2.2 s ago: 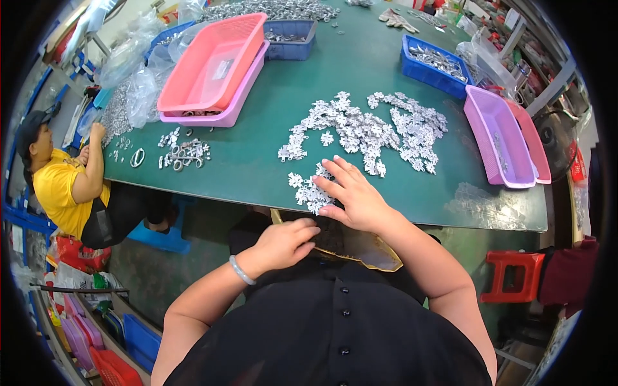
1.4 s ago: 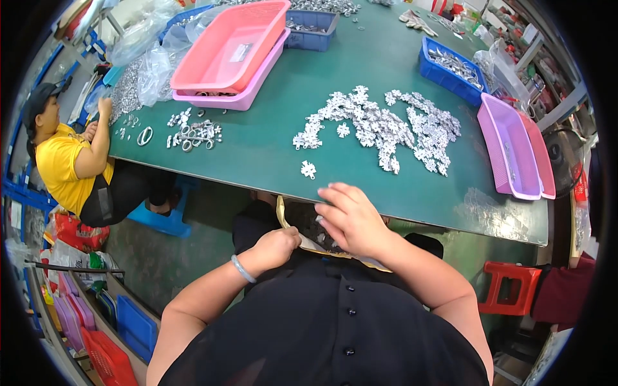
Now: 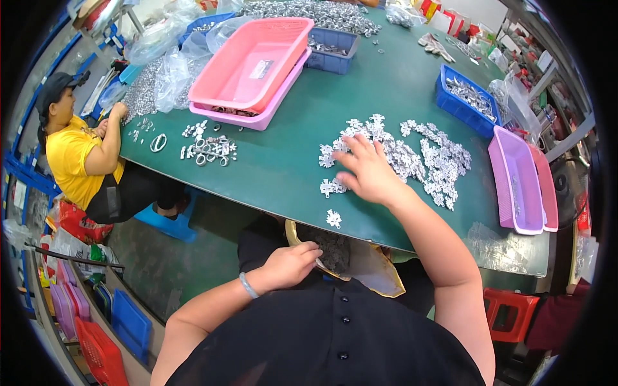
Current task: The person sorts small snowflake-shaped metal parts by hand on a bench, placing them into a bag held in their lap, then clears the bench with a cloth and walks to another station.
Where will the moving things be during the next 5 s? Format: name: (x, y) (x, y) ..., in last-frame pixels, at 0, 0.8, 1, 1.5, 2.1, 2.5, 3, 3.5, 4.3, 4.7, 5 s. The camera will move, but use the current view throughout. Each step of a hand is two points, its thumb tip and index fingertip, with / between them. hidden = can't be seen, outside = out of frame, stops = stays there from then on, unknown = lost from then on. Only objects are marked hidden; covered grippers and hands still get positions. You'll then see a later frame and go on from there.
yellow-edged woven sack: (343, 257) (355, 262) stops
bunch of snowflake-shaped metal parts: (335, 181) (329, 194) (339, 197) (343, 196) (348, 219) (352, 231) hidden hidden hidden hidden hidden
bunch of snowflake-shaped metal parts: hidden hidden hidden hidden (332, 154) (331, 154) (330, 161) (329, 171) (338, 174) (344, 185) (346, 185)
left hand: (313, 264)/(319, 252) (316, 203)/(319, 188) (314, 206)/(320, 190) (320, 212)/(325, 192) (347, 230)/(349, 191) (345, 251)/(355, 223) (345, 247)/(353, 230) (324, 203)/(328, 191) (323, 210)/(332, 193) (324, 195)/(327, 175) (347, 203)/(344, 158)
right hand: (340, 181)/(338, 156) (340, 197)/(340, 185) (347, 184)/(347, 180) (351, 175)/(350, 178) (358, 210)/(353, 208) (340, 176)/(329, 157) (361, 191)/(351, 177) (362, 183)/(344, 167) (370, 173)/(352, 159) (377, 179)/(363, 169) (386, 193)/(377, 181)

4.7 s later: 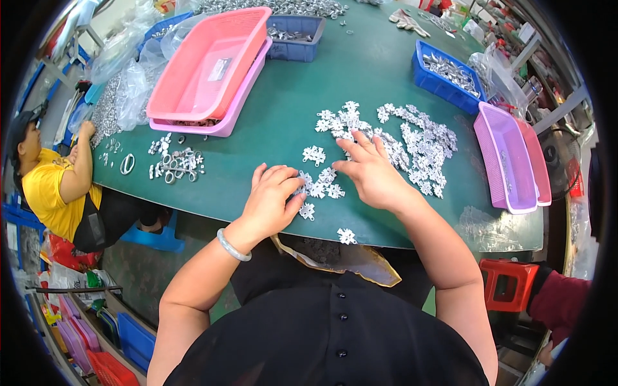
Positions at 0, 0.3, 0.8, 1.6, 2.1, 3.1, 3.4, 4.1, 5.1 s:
bunch of snowflake-shaped metal parts: (321, 184) (323, 184) (337, 213) (330, 234) hidden hidden hidden hidden hidden
left hand: (301, 198)/(301, 176) (327, 202)/(318, 155) (344, 232)/(341, 191) (333, 270)/(344, 257) (333, 265)/(342, 253) (323, 215)/(328, 188) (346, 216)/(354, 183) (345, 220)/(339, 173) (328, 216)/(328, 176)
right hand: (356, 173)/(340, 164) (368, 188)/(357, 177) (376, 193)/(373, 176) (375, 201)/(375, 181) (349, 203)/(342, 185) (427, 211)/(436, 193) (539, 221)/(540, 219) (552, 194)/(551, 198) (552, 215)/(551, 218)

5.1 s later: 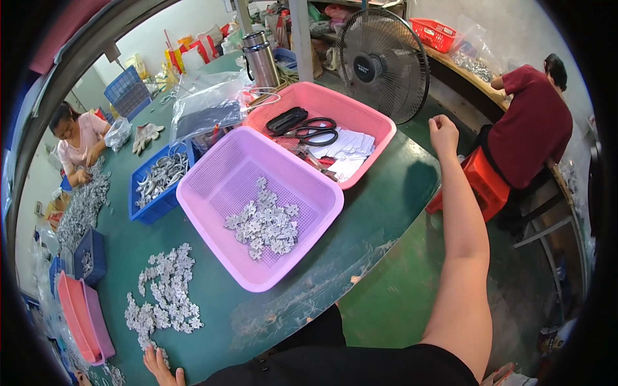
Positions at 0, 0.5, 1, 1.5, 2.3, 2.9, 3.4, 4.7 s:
bunch of snowflake-shaped metal parts: hidden hidden hidden (163, 342) (167, 347) (162, 362) (165, 367) (171, 370)
left hand: (179, 368)/(155, 348) (180, 363)/(158, 345) (183, 360)/(161, 342) (174, 358)/(153, 343) (176, 368)/(162, 356) (171, 372)/(157, 364) (171, 372)/(159, 364) (185, 375)/(173, 366)
right hand: (429, 117)/(432, 120) (418, 143)/(420, 140) (352, 191)/(353, 179) (174, 333)/(159, 315) (159, 339)/(147, 324) (184, 360)/(177, 353) (193, 371)/(182, 366) (188, 362)/(175, 356)

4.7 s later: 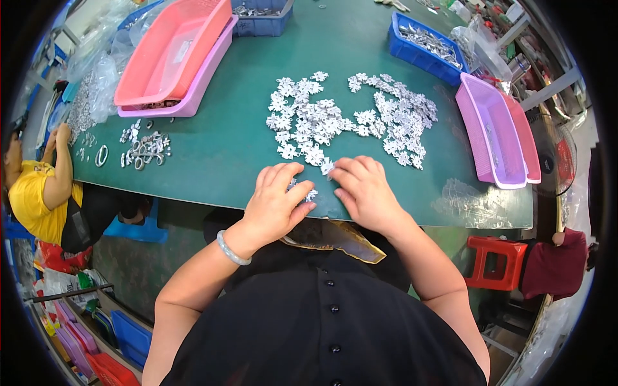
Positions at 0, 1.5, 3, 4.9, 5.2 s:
bunch of snowflake-shaped metal parts: (311, 188) (309, 185) (302, 183) (304, 178) (303, 175)
left hand: (309, 206)/(311, 185) (308, 197)/(301, 174) (315, 201)/(301, 164) (309, 203)/(295, 168) (309, 202)/(293, 165)
right hand: (338, 192)/(332, 175) (337, 185)/(335, 180) (322, 165)/(309, 151) (309, 153)/(296, 141) (311, 159)/(302, 151)

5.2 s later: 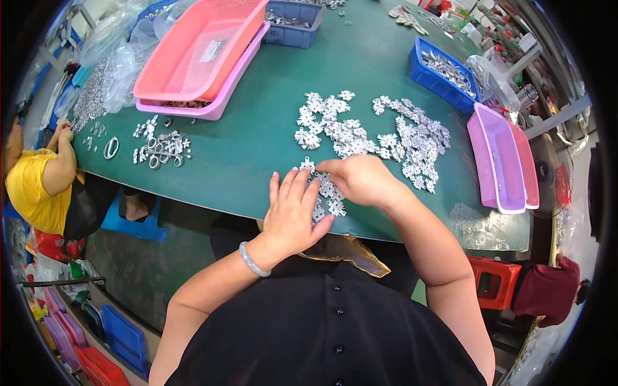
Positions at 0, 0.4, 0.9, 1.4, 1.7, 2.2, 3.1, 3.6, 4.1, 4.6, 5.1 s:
yellow-edged woven sack: (338, 251) (338, 251) (338, 251) (338, 251) (338, 251) (327, 248) (322, 246) (321, 246) (320, 247) (323, 249) (330, 252)
bunch of snowflake-shaped metal parts: (326, 191) (329, 193) (329, 190) (328, 189) (327, 191) (299, 206) hidden hidden hidden hidden hidden
bunch of snowflake-shaped metal parts: hidden hidden hidden hidden hidden (350, 142) (352, 141) (336, 186) (337, 187) (342, 189) (354, 194)
left hand: (328, 217)/(316, 180) (330, 218)/(318, 182) (330, 218)/(318, 183) (332, 218)/(319, 183) (330, 217)/(320, 183) (300, 258)/(305, 251) (280, 271)/(282, 270) (280, 271)/(284, 268) (281, 270)/(285, 268) (297, 268)/(296, 259) (330, 208)/(335, 190)
right hand: (333, 176)/(325, 167) (322, 148)/(327, 148) (333, 156)/(329, 149) (317, 149)/(308, 143) (317, 156)/(305, 144) (293, 214)/(286, 178) (326, 175)/(332, 142) (350, 206)/(342, 184) (360, 197)/(359, 181) (372, 198)/(371, 185) (386, 204)/(388, 181)

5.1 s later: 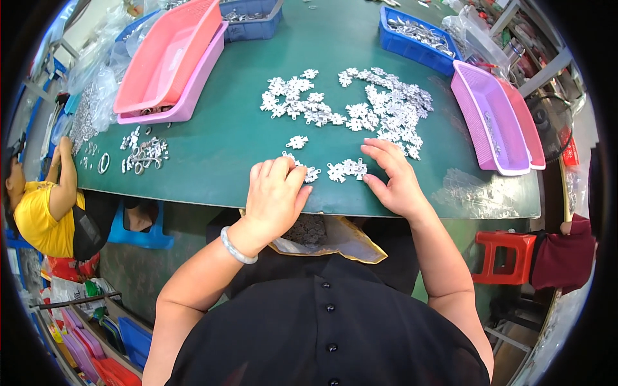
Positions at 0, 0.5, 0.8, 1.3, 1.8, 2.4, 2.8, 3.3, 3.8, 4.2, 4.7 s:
bunch of snowflake-shaped metal parts: (326, 171) (319, 176) (317, 179) (302, 178) (292, 194) (300, 194) stops
left hand: (304, 189)/(304, 169) (282, 193)/(283, 189) (265, 187)/(266, 182) (275, 195)/(274, 164) (293, 211)/(288, 180) (289, 182)/(287, 162) (291, 172)/(291, 154) (289, 169)/(289, 151) (290, 165)/(287, 149) (277, 136)/(277, 117) (267, 143)/(259, 134)
right hand: (367, 178)/(363, 152) (355, 181)/(358, 165) (365, 178)/(367, 150) (360, 190)/(355, 163) (321, 203)/(311, 177) (325, 138)/(312, 127) (323, 149)/(320, 133) (333, 155)/(315, 147) (317, 123)/(304, 110) (321, 139)/(310, 125) (335, 152)/(327, 141)

